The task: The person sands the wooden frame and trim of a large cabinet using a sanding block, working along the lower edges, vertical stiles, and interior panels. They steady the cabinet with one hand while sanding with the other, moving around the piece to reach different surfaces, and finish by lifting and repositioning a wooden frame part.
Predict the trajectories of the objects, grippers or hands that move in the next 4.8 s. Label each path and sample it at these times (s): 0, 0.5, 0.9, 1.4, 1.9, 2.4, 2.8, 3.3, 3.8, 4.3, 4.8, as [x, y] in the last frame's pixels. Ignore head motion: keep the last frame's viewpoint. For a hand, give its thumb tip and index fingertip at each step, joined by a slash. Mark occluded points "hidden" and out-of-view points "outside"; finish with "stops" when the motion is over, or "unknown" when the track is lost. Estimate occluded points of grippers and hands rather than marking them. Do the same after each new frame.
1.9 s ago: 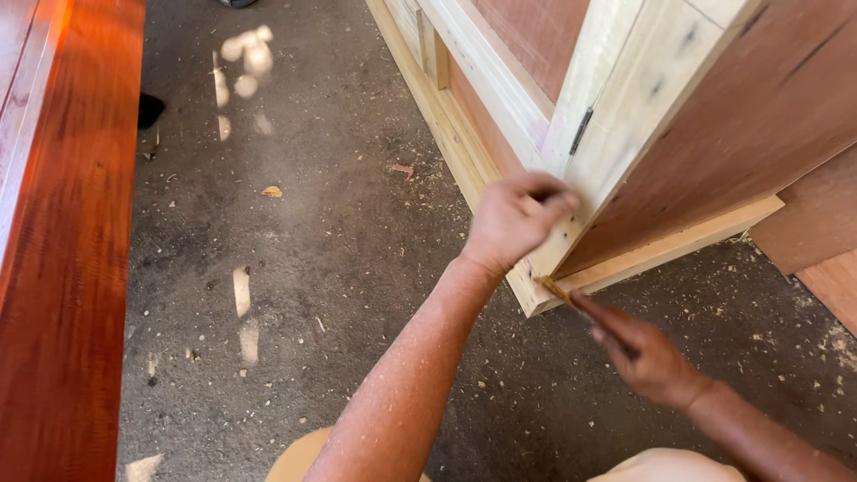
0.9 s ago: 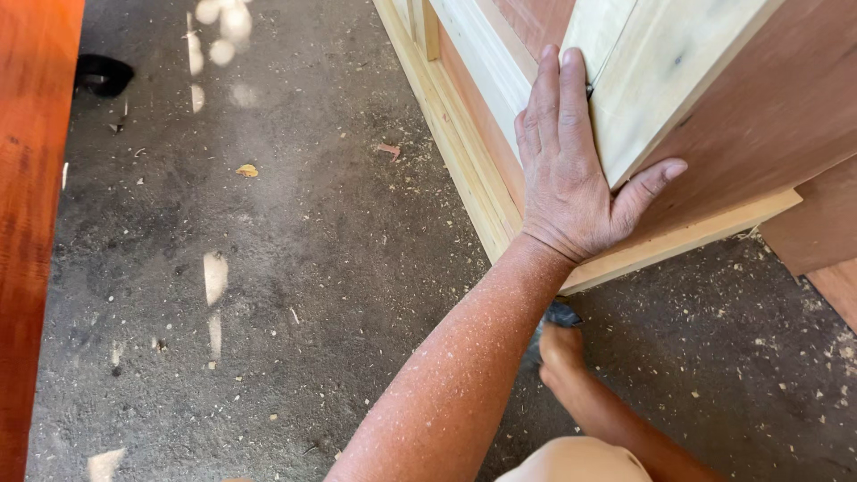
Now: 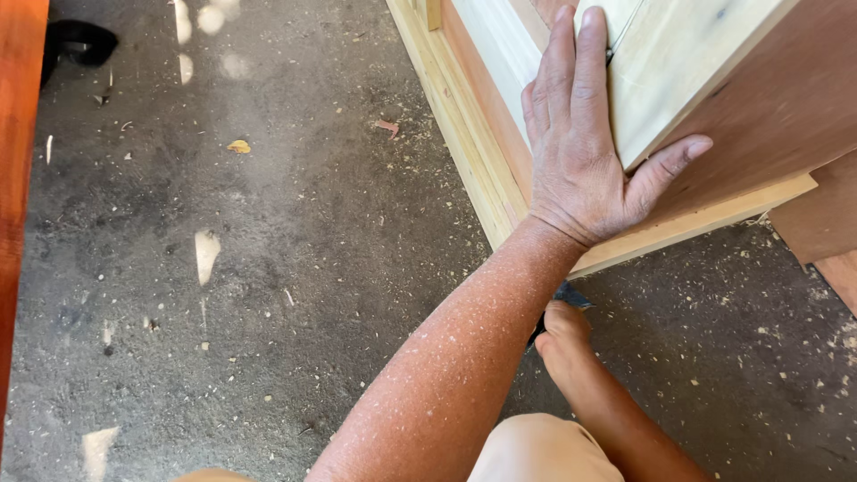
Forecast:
folded yellow and grey sandpaper sheet: [565, 299] [570, 290] [569, 285] [560, 291] [564, 290] [548, 322] [548, 307] [542, 310] [556, 288] [557, 284] hidden
left hand: [695, 156]/[579, 50] [676, 159]/[590, 65] [674, 159]/[590, 65] [673, 160]/[588, 62] [677, 157]/[589, 58] [684, 166]/[598, 64] [675, 161]/[589, 64] [666, 154]/[586, 63] [666, 157]/[584, 63] [669, 157]/[588, 64] [675, 155]/[587, 61]
right hand: [536, 281]/[536, 277] [533, 273]/[551, 276] [544, 279]/[553, 274] [542, 283]/[544, 281] [537, 273]/[542, 274] [529, 286]/[525, 286] [527, 277]/[515, 277] [521, 282]/[510, 279] [535, 268]/[521, 264] [544, 263]/[527, 258] [531, 262]/[515, 265]

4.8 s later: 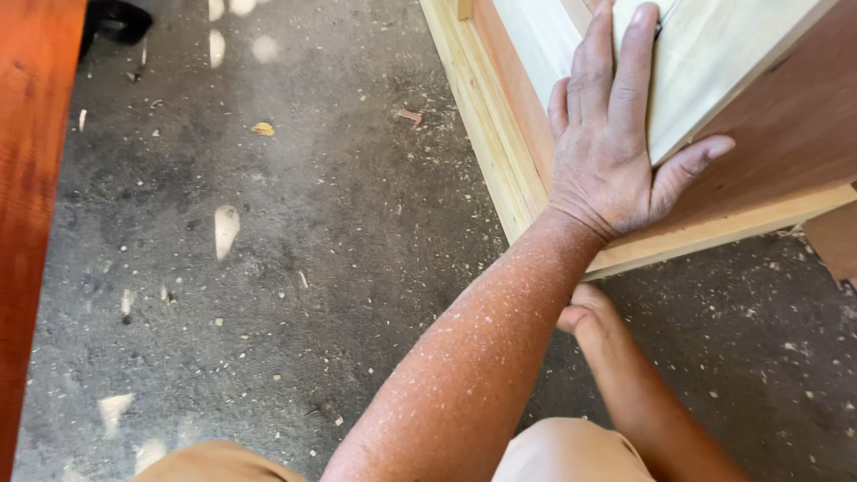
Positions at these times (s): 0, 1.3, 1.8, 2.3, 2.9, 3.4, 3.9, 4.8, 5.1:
folded yellow and grey sandpaper sheet: hidden [579, 290] [575, 296] [586, 289] [599, 280] [594, 282] [586, 289] [589, 283] [581, 294]
right hand: [549, 263]/[532, 266] [569, 267]/[559, 263] [558, 269]/[549, 268] [550, 265]/[537, 265] [573, 276]/[573, 258] [570, 259]/[565, 255] [575, 267]/[561, 264] [590, 260]/[578, 252] [573, 270]/[563, 264]

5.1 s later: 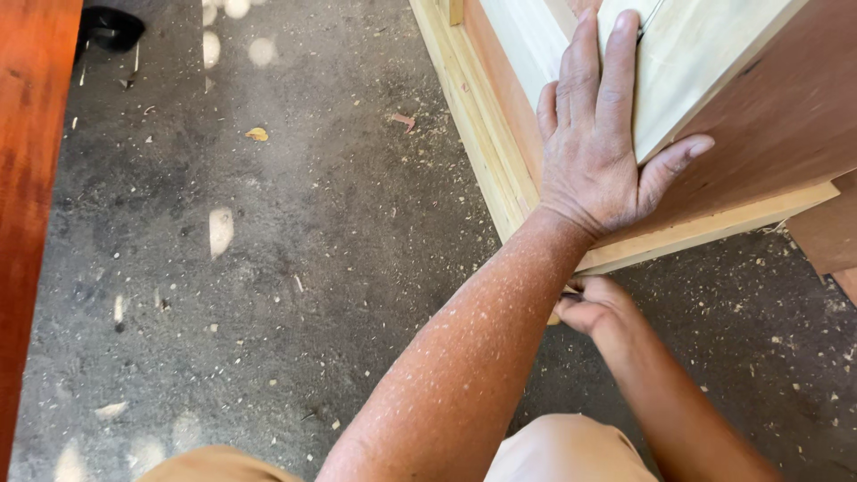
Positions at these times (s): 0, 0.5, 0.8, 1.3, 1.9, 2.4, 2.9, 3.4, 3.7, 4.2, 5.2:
folded yellow and grey sandpaper sheet: [569, 295] [580, 290] [579, 287] [582, 281] [749, 223] [670, 249] [660, 248] [661, 253] [629, 262] [630, 259] [592, 275]
left hand: [702, 147]/[611, 51] [705, 144]/[618, 44] [705, 146]/[614, 49] [703, 145]/[616, 48] [703, 135]/[611, 28] [694, 137]/[602, 27] [688, 136]/[598, 28] [686, 135]/[600, 28] [687, 135]/[601, 27] [690, 132]/[605, 22] [699, 133]/[612, 22]
right hand: [561, 270]/[552, 265] [567, 281]/[568, 253] [559, 275]/[554, 260] [572, 267]/[569, 256] [713, 241]/[725, 212] [620, 275]/[616, 237] [621, 275]/[620, 232] [613, 275]/[613, 235] [590, 288]/[589, 247] [586, 284]/[592, 243] [553, 297]/[555, 261]

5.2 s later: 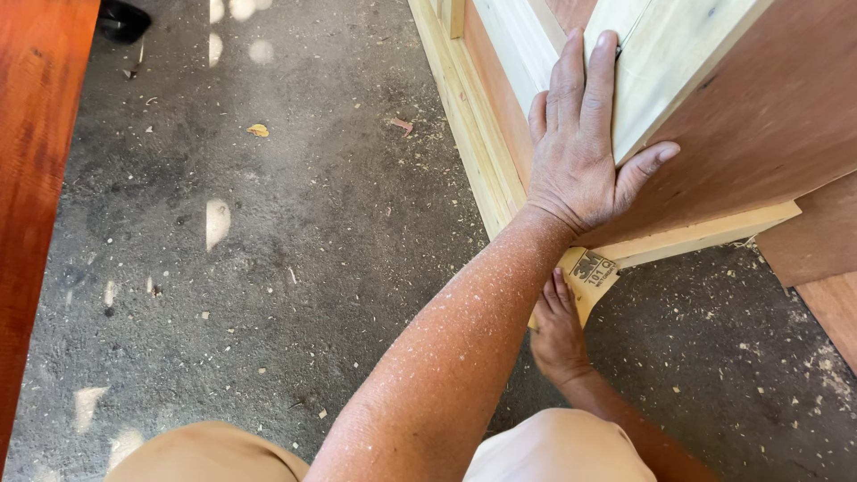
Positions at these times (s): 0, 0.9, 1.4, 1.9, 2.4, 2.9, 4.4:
folded yellow and grey sandpaper sheet: [581, 283] [579, 286] [569, 296] [561, 294] [520, 357] [523, 321] [552, 269]
left hand: [677, 149]/[599, 47] [679, 149]/[601, 48] [682, 151]/[602, 50] [673, 149]/[595, 49] [670, 153]/[592, 55] [667, 155]/[589, 56] [661, 160]/[582, 34]
right hand: [544, 304]/[546, 269] [533, 318]/[523, 285] [560, 331]/[550, 297] [535, 333]/[520, 302] [538, 327]/[502, 315] [513, 293]/[499, 289] [559, 246]/[548, 246]

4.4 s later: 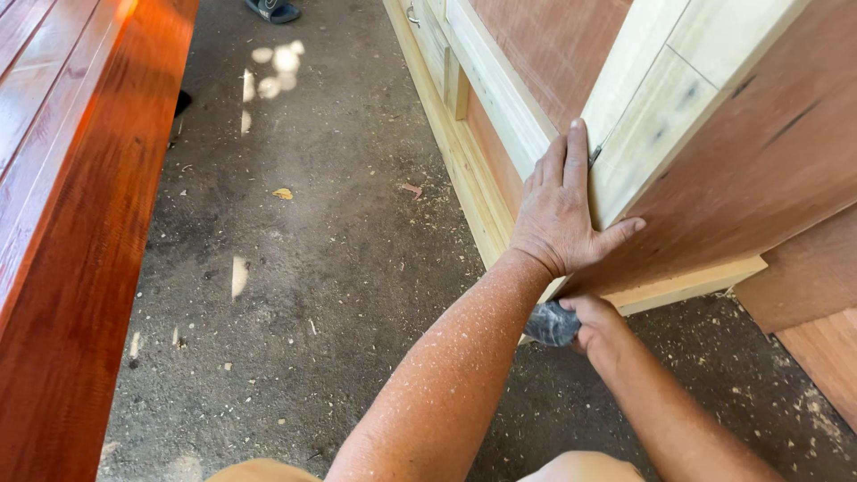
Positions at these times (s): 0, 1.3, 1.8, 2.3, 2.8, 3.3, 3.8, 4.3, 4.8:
folded yellow and grey sandpaper sheet: [552, 323] [720, 164] [573, 294] [553, 305] [563, 307] [584, 287] [654, 237] [800, 95] outside
left hand: [644, 224]/[569, 123] [609, 87]/[589, 69] [599, 91]/[588, 89] [607, 85]/[583, 84] [556, 63]/[581, 92] [554, 66]/[582, 93] [543, 76]/[577, 101] [544, 97]/[574, 124] [548, 115]/[568, 142]
right hand: [557, 299]/[547, 300] [672, 232]/[684, 208] [548, 295]/[525, 289] [535, 310]/[524, 306] [534, 309]/[537, 313] [551, 289]/[544, 279] [596, 236]/[587, 228] [700, 121]/[693, 130] [754, 62]/[741, 77]

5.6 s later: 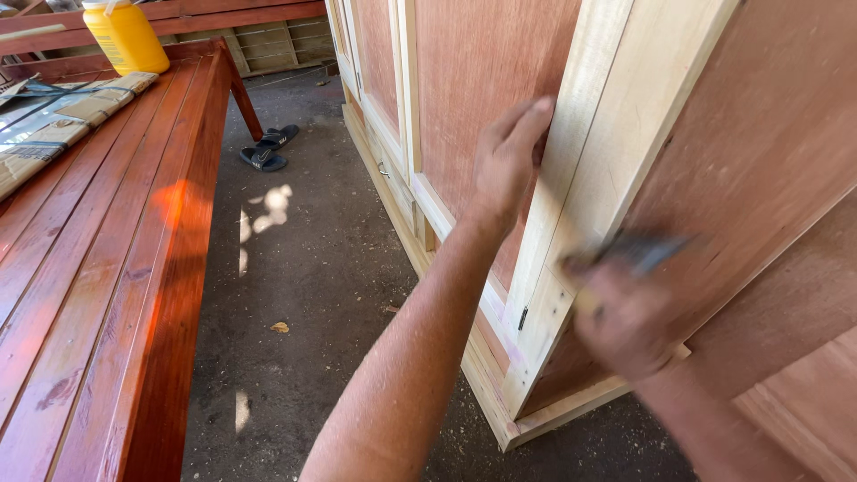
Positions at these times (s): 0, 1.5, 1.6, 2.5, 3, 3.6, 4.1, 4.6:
folded yellow and grey sandpaper sheet: [629, 257] [654, 203] [631, 243] outside outside outside outside outside
left hand: [547, 98]/[559, 96] [724, 69]/outside [719, 75]/outside outside outside outside [629, 15]/outside [603, 40]/outside
right hand: [581, 262]/[575, 269] [599, 226]/[597, 224] [570, 252]/[569, 248] [671, 9]/outside outside outside outside outside

